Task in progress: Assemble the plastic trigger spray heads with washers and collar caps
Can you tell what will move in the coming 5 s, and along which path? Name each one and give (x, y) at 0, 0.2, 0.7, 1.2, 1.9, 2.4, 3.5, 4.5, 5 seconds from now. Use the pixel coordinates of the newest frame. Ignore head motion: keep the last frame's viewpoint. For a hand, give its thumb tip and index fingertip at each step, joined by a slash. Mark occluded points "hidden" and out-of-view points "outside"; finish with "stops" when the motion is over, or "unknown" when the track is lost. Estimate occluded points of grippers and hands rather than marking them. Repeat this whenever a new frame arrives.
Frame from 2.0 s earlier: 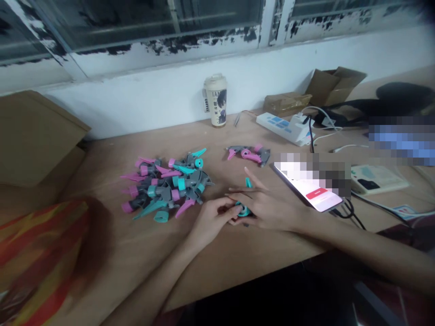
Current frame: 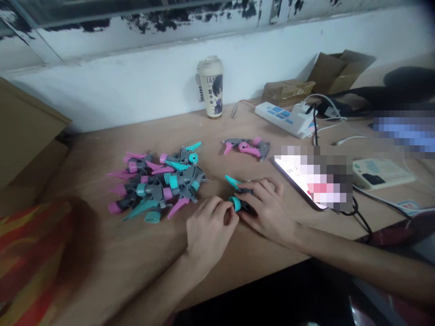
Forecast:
teal and grey spray head: (241, 198) (242, 195) (239, 196) (239, 197) (241, 201) (232, 191) (162, 181) stops
pink and grey spray head: (235, 145) (235, 145) (235, 145) (235, 145) (235, 145) (235, 145) (235, 146) (238, 197) (243, 205)
small white washer: hidden (224, 195) (236, 201) (236, 201) hidden hidden hidden hidden hidden
left hand: (228, 210)/(231, 211) (219, 202)/(221, 205) (233, 204)/(230, 207) (233, 205)/(234, 204) (234, 210)/(235, 213) (225, 203)/(227, 202) (240, 214)/(239, 220) (239, 207)/(237, 193) (238, 205)/(239, 204)
right hand: (239, 208)/(237, 200) (239, 206)/(240, 197) (238, 209)/(235, 194) (239, 209)/(236, 195) (239, 212)/(239, 201) (232, 200)/(230, 190) (232, 155)/(235, 140) (246, 205)/(237, 193) (237, 207)/(225, 192)

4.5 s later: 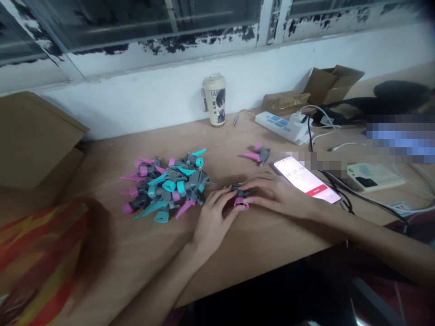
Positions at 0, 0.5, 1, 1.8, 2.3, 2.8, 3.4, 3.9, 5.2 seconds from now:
pink and grey spray head: (241, 197) (246, 204) (248, 209) (244, 212) (244, 211) (248, 204) (248, 205) stops
small white washer: hidden hidden hidden hidden hidden (227, 200) (236, 199) (241, 202) hidden
left hand: (242, 206)/(240, 193) (241, 204)/(242, 204) (239, 210)/(241, 206) (234, 206)/(234, 204) (231, 206)/(232, 212) (224, 202)/(225, 207) (231, 198)/(231, 204) (236, 204)/(236, 205) (238, 206)/(241, 205)
right hand: (249, 204)/(240, 193) (240, 206)/(229, 192) (239, 220)/(236, 205) (235, 216)/(235, 205) (235, 214)/(234, 205) (239, 207)/(238, 196) (241, 214)/(238, 193) (242, 218)/(239, 198) (240, 213)/(239, 199)

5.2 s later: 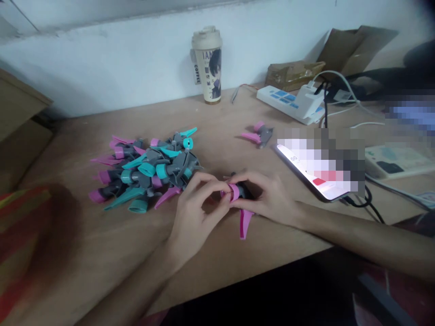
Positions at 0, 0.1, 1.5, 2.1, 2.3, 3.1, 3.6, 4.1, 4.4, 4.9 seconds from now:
pink and grey spray head: (242, 198) (241, 196) (208, 152) stops
pink and grey spray head: (262, 135) (262, 135) hidden (236, 196) (234, 184) (242, 198) (241, 196) (239, 195) (244, 184) (241, 187)
small white washer: hidden hidden hidden hidden hidden hidden hidden hidden (213, 182) (228, 184)
left hand: (228, 196)/(231, 195) (224, 191)/(227, 193) (235, 209)/(235, 212) (207, 181)/(209, 189) (209, 182)/(214, 180) (229, 203)/(223, 197) (228, 199)/(228, 190) (220, 198)/(222, 195) (211, 189)/(213, 191) (223, 188)/(224, 193)

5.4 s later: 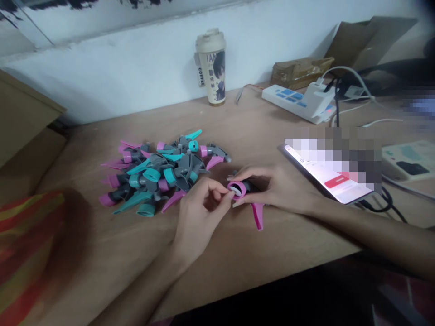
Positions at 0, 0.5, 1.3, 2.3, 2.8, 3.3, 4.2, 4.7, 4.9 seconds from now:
pink and grey spray head: (247, 194) (248, 195) (248, 197) (240, 162) (220, 183) (232, 172) hidden hidden hidden
pile of pink and teal spray heads: (156, 174) (156, 174) (156, 174) (156, 174) (155, 176) (181, 169) (202, 145) (203, 123) (205, 120)
left hand: (230, 196)/(227, 198) (231, 197)/(234, 194) (230, 196)/(234, 198) (199, 188)/(208, 180) (94, 174)/(99, 164) (147, 146)/(150, 142) (208, 189)/(188, 152) (204, 149)/(188, 126) (196, 157)/(189, 139)
right hand: (240, 208)/(229, 184) (239, 208)/(229, 184) (238, 208)/(230, 188) (229, 166)/(227, 152) (179, 181)/(184, 141) (191, 164)/(191, 138) (221, 178)/(219, 135) (217, 142)/(219, 111) (217, 151)/(213, 125)

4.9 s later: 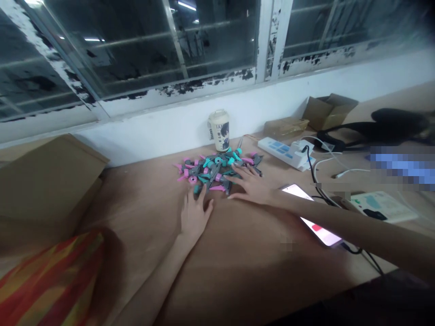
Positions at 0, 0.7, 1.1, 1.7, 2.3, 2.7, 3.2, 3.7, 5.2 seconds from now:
pink and grey spray head: hidden (227, 214) (239, 232) (243, 240) (245, 246) (246, 250) (246, 250) (245, 244) (246, 238)
left hand: (213, 200)/(207, 185) (207, 211)/(208, 208) (231, 226)/(230, 220) (239, 233)/(235, 226) (237, 243)/(238, 230) (236, 246)/(237, 235) (237, 250)/(237, 236) (239, 243)/(237, 235) (231, 232)/(235, 233)
right hand: (229, 196)/(225, 175) (219, 231)/(219, 204) (238, 259)/(229, 219) (236, 247)/(228, 228) (239, 252)/(229, 234) (238, 258)/(232, 239) (238, 257)/(233, 240) (237, 253)/(232, 238) (240, 244)/(232, 226)

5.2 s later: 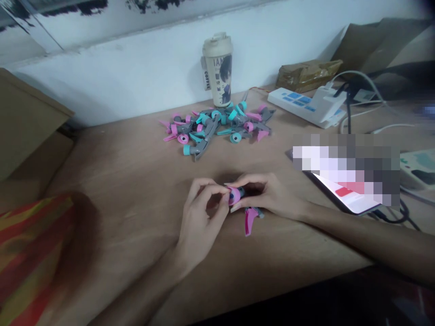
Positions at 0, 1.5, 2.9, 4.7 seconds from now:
pink and grey spray head: (245, 204) (240, 202) (243, 205) (138, 177)
left hand: (225, 198)/(230, 198) (222, 197)/(230, 195) (226, 204)/(227, 203) (192, 153)/(193, 144)
right hand: (237, 212)/(226, 190) (236, 212)/(231, 189) (235, 215)/(226, 195) (237, 185)/(236, 180)

